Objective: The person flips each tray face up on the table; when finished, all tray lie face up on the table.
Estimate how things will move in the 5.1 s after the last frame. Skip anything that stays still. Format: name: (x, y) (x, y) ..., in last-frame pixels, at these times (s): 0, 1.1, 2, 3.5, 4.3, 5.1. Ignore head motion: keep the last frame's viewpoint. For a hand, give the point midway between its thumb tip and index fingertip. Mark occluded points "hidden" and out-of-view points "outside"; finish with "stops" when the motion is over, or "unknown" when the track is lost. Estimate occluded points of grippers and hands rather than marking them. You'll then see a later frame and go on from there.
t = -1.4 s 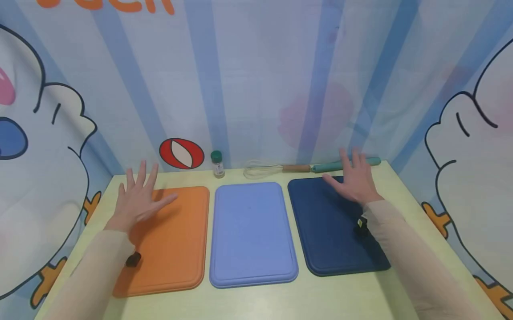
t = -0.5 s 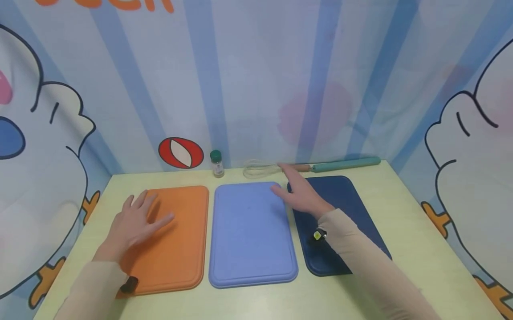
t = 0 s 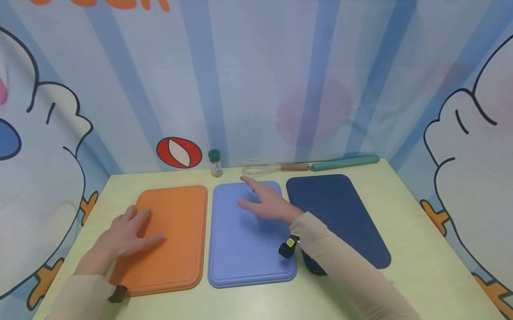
left hand: (163, 218) (155, 228) (154, 231) (159, 233) stops
right hand: (240, 186) (204, 205) (197, 209) (201, 207) (203, 202) (206, 198)

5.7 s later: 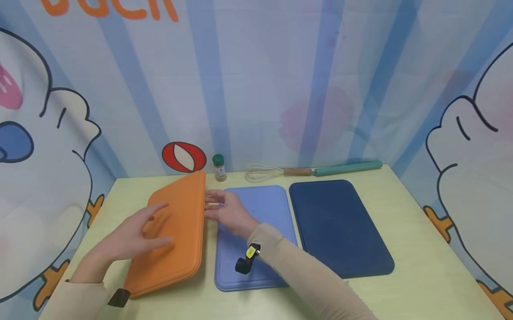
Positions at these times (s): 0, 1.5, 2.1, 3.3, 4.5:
orange tray: (172, 233) (171, 230) (170, 229) (164, 223) (152, 216)
left hand: (178, 216) (206, 221) (207, 222) (188, 211) (154, 193)
right hand: (207, 199) (203, 192) (201, 188) (196, 185) (201, 197)

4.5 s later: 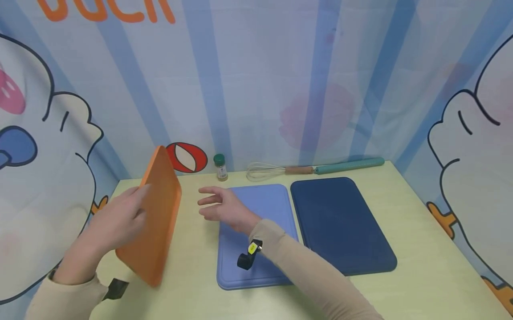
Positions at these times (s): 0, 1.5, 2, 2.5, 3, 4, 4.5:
orange tray: (154, 216) (162, 206) (163, 209) (167, 212) (167, 219) (170, 224) (170, 227)
left hand: (155, 193) (131, 196) (134, 200) (142, 208) (142, 218) (147, 226) (146, 230)
right hand: (203, 197) (207, 211) (209, 212) (211, 211) (209, 213) (211, 222) (211, 227)

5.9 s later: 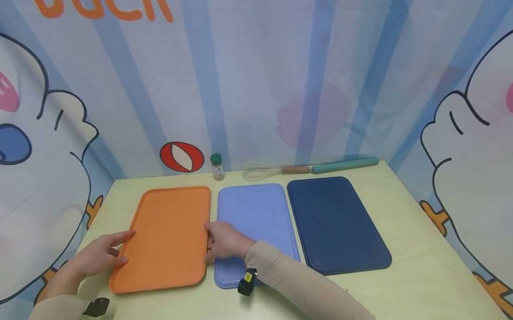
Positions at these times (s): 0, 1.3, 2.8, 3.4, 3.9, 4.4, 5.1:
left hand: (142, 239) (139, 241) (186, 221) (212, 226) (226, 228) (232, 230) (234, 229)
right hand: (208, 243) (207, 240) (232, 214) (259, 202) (272, 200) stops

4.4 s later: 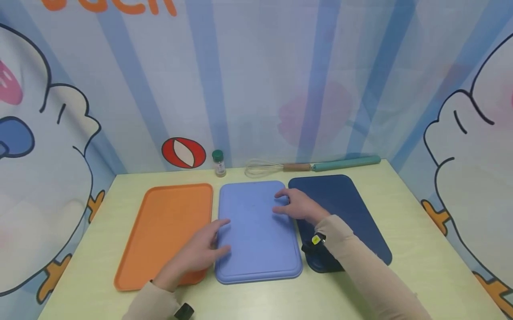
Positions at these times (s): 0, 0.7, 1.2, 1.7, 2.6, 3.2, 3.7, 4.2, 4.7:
right hand: (272, 199) (272, 196) (274, 193) (270, 195) (273, 191) (278, 186) (279, 184) stops

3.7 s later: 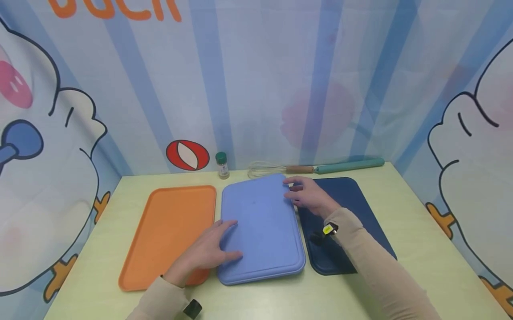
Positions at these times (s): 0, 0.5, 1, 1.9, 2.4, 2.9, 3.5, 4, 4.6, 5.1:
light blue tray: (260, 228) (260, 227) (259, 225) (258, 223) (257, 221) (255, 219) (252, 216) stops
left hand: (241, 230) (240, 229) (241, 229) (254, 218) (269, 208) (277, 200) (278, 198) (275, 194) (270, 191) (267, 187)
right hand: (281, 186) (283, 185) (283, 183) (282, 179) (279, 177) (276, 176) (272, 171) (270, 168) (264, 166) (263, 162)

